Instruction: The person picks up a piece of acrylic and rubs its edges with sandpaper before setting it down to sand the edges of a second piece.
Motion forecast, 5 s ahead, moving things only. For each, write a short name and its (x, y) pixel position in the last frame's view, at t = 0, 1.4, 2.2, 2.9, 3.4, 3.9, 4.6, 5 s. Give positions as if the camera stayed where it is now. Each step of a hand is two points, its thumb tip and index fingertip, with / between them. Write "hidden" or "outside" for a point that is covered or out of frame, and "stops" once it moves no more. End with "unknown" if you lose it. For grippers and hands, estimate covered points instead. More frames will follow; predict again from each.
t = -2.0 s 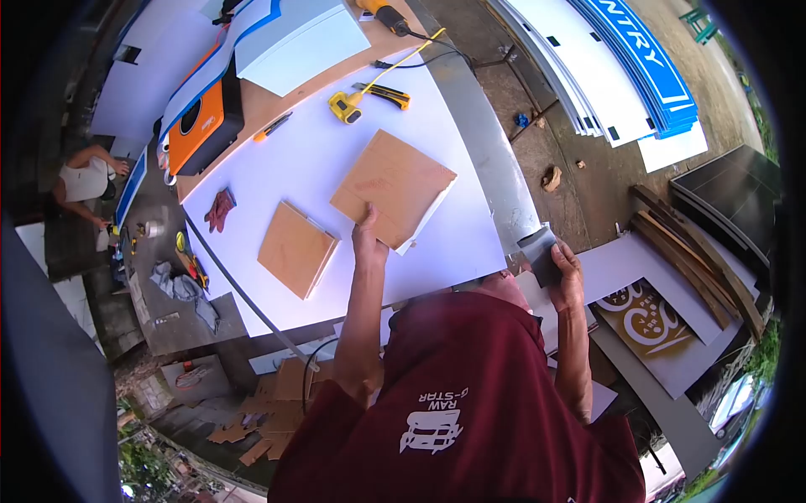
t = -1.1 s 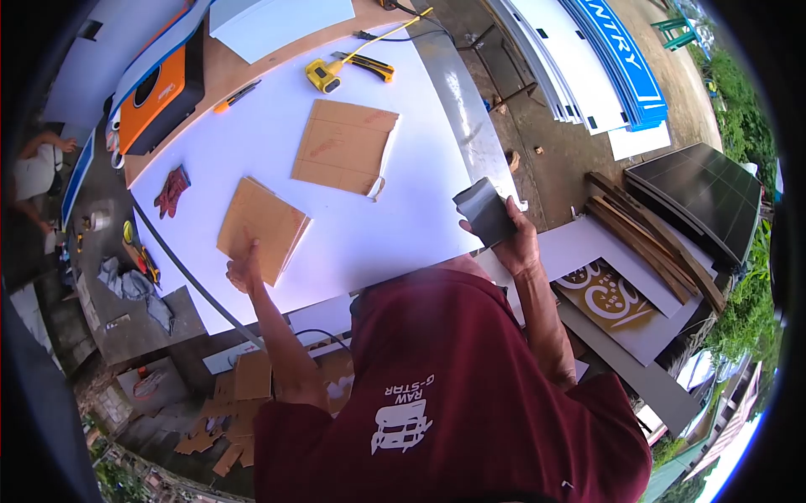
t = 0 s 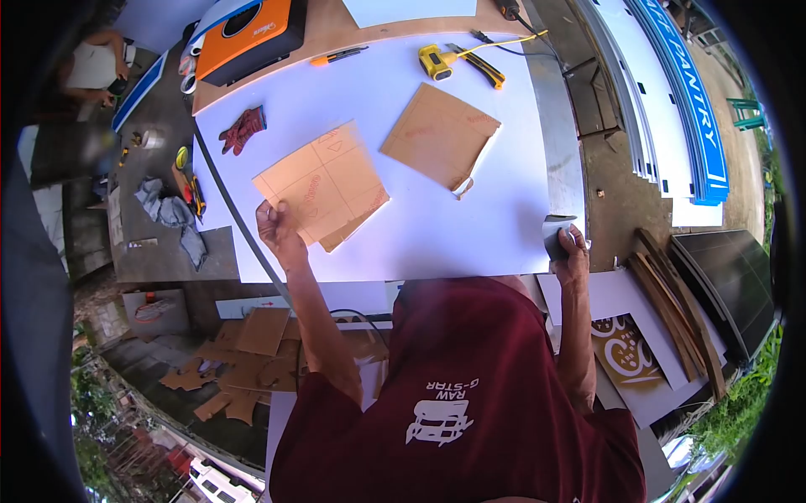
square acrylic piece with brown paper backing: (320, 184) (566, 206) (573, 219) (593, 226) (588, 226) (589, 229) (598, 231) (601, 230)
folded dark gray sandpaper: (558, 236) (598, 217) (608, 250) (636, 246) (636, 247) (619, 229) (618, 232) (628, 231)
left hand: (283, 201)/(278, 198) (594, 225)/(592, 205) (583, 226)/(616, 223) (608, 236)/(611, 227) (603, 235)/(605, 227) (603, 240)/(605, 231) (612, 241)/(610, 234) (614, 241)/(614, 235)
right hand: (560, 232)/(566, 223) (612, 216)/(606, 215) (614, 250)/(612, 239) (638, 252)/(637, 231) (639, 251)/(633, 227) (621, 245)/(617, 224) (622, 242)/(614, 223) (632, 244)/(624, 224)

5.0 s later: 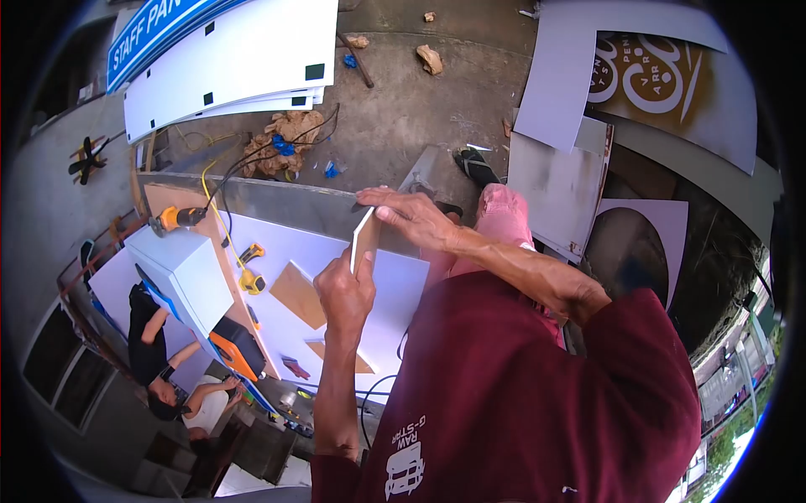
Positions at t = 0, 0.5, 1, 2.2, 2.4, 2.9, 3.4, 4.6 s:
folded dark gray sandpaper: (364, 205) (362, 214) (376, 192) (375, 193) (334, 231) (354, 211) (347, 227) (374, 192)
right hand: (378, 211)/(360, 198) (383, 230)/(359, 210) (383, 199)/(371, 187) (385, 196)/(374, 184) (362, 244)/(338, 222) (369, 219)/(350, 199) (373, 233)/(348, 213) (383, 196)/(370, 186)

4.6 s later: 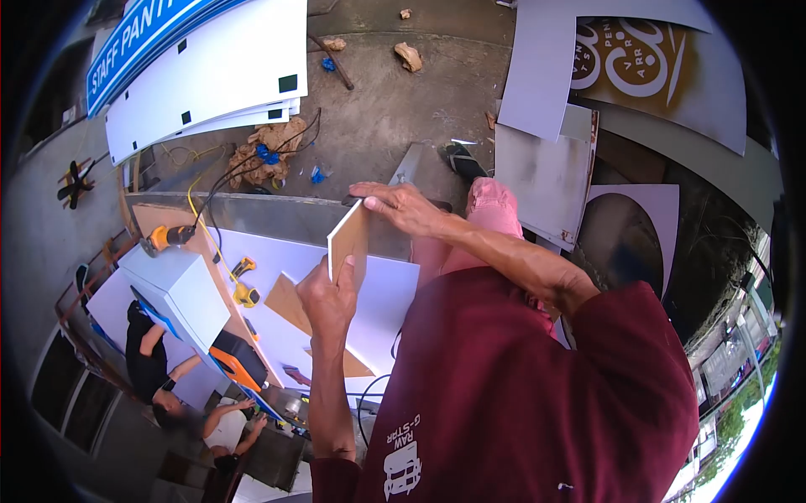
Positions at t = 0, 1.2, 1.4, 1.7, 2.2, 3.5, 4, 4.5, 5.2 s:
square acrylic piece with brown paper backing: (349, 248) (349, 237) (351, 236) (353, 234) (351, 238) (352, 249) (340, 253) (321, 275) (338, 254)
folded dark gray sandpaper: (356, 200) (364, 190) (318, 242) (324, 252) (363, 187) (329, 243) (390, 187) (409, 213) (370, 211)
left hand: (348, 261)/(340, 261) (347, 256)/(340, 256) (349, 262)/(342, 262) (353, 255)/(346, 259) (349, 254)/(342, 256) (351, 254)/(345, 256) (328, 318)/(289, 296) (317, 303)/(313, 299) (338, 271)/(325, 261)
right hand: (366, 205)/(353, 195) (369, 198)/(357, 188) (344, 248)/(322, 228) (346, 246)/(323, 235) (365, 196)/(354, 185) (342, 247)/(320, 230) (356, 201)/(359, 196) (380, 177)/(377, 178) (361, 221)/(346, 200)

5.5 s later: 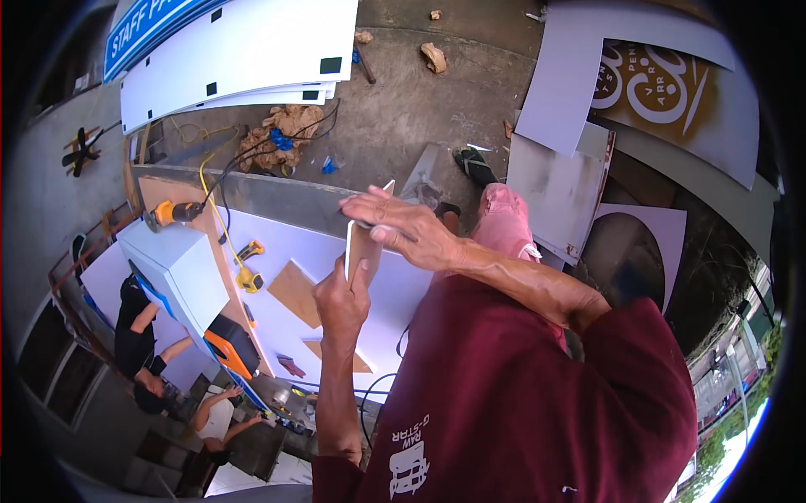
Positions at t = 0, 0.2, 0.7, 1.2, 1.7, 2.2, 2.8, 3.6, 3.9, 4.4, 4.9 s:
folded dark gray sandpaper: (361, 223) (362, 219) (362, 205) (345, 234) (387, 187) (375, 212) (381, 194) (341, 240) (341, 236) (382, 189) (372, 209)
right hand: (375, 236)/(347, 208) (372, 235)/(347, 210) (379, 212)/(363, 195) (372, 248)/(342, 226) (391, 190)/(380, 181) (390, 208)/(369, 192) (385, 208)/(369, 186) (367, 260)/(336, 232) (367, 261)/(339, 227) (389, 188)/(376, 182) (381, 219)/(362, 198)

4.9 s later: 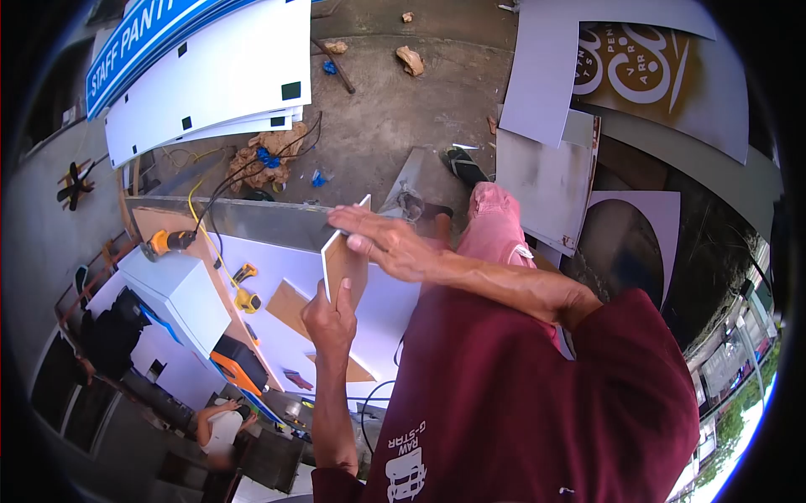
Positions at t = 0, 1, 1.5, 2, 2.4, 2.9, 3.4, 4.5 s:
folded dark gray sandpaper: (344, 230) (338, 242) (359, 204) (395, 186) (370, 208) (354, 211) (332, 237) (372, 207)
left hand: (345, 277)/(338, 278) (346, 281)/(338, 281) (346, 277)/(338, 280) (341, 278)/(331, 279) (338, 280)/(330, 278) (336, 278)/(327, 276) (335, 274)/(324, 273) (322, 276)/(318, 266)
right hand: (352, 241)/(335, 220) (345, 252)/(323, 229) (359, 205)/(347, 201) (394, 181)/(390, 175) (374, 217)/(362, 195) (357, 218)/(341, 198) (338, 246)/(319, 223) (352, 214)/(351, 199)

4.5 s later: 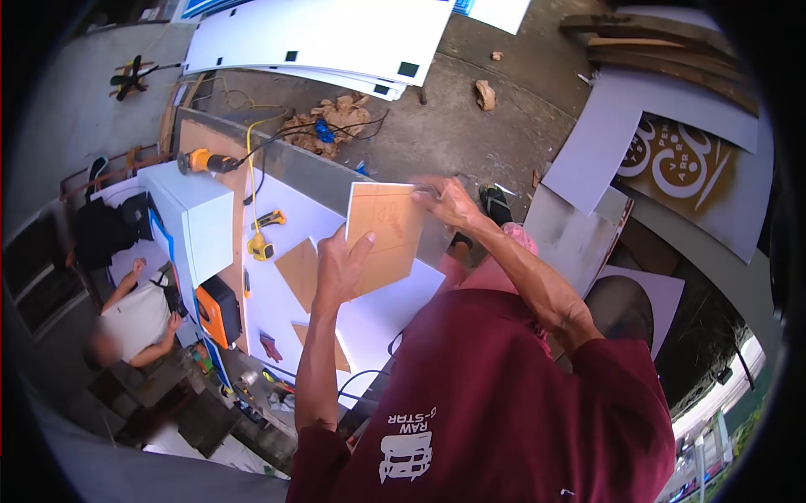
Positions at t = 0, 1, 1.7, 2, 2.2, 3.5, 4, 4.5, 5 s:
square acrylic piece with brown paper backing: (384, 235) (387, 235) (405, 232) (406, 234) (405, 242) (411, 241) (412, 236) stops
folded dark gray sandpaper: (432, 196) (475, 176) (430, 190) (435, 195) (415, 207) (425, 209) (438, 193) (438, 210) (443, 190)
left hand: (371, 233)/(368, 226) (373, 261)/(369, 250) (394, 259)/(388, 253) stops
right hand: (414, 194)/(414, 183) (481, 168)/(470, 165) (440, 197)/(427, 184) (435, 198)/(419, 189) (434, 220)/(411, 198) (441, 218)/(414, 198) (446, 200)/(428, 187) (445, 219)/(432, 194) (445, 198)/(434, 186)

